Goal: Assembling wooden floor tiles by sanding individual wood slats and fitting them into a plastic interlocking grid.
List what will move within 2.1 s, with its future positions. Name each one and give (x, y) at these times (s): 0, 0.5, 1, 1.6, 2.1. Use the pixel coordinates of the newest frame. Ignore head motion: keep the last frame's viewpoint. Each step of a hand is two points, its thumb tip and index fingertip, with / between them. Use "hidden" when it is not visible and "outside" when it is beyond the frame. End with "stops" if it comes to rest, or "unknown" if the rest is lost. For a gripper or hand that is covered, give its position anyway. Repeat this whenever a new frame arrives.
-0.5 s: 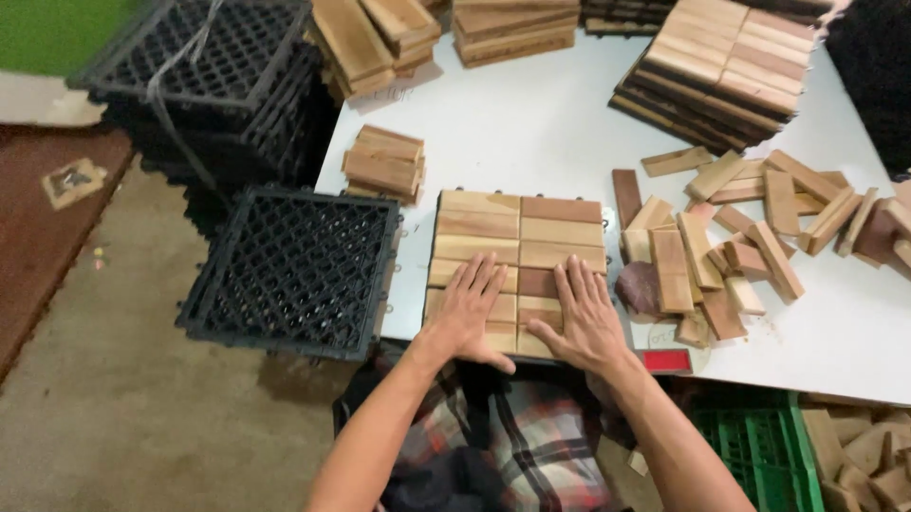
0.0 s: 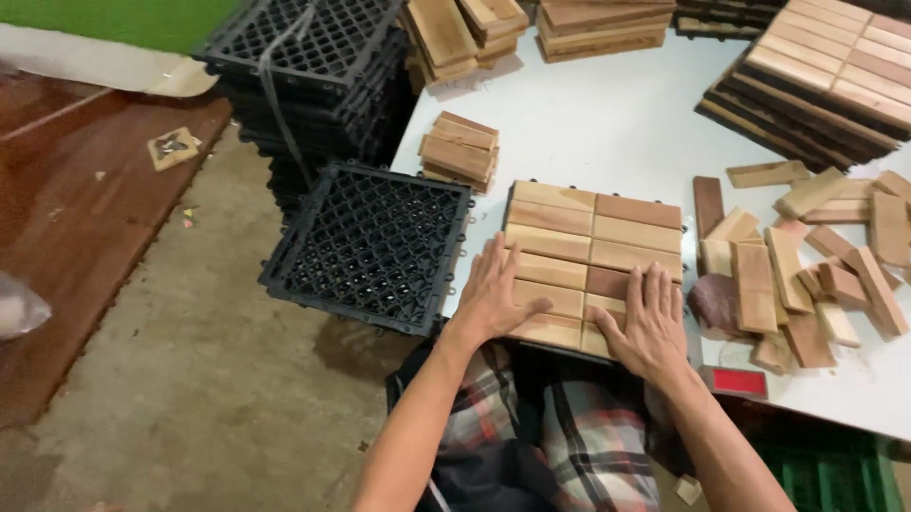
black plastic grid base: (370, 245) (370, 245) (363, 244) (298, 171) (405, 208)
left hand: (560, 310)/(519, 247) (459, 300)/(414, 249) (422, 330)/(380, 272) (266, 256)/(262, 224) (277, 291)/(305, 247)
right hand: (593, 312)/(635, 272) (521, 300)/(526, 256) (443, 281)/(422, 258) (395, 211)/(436, 159) (514, 227)/(534, 182)

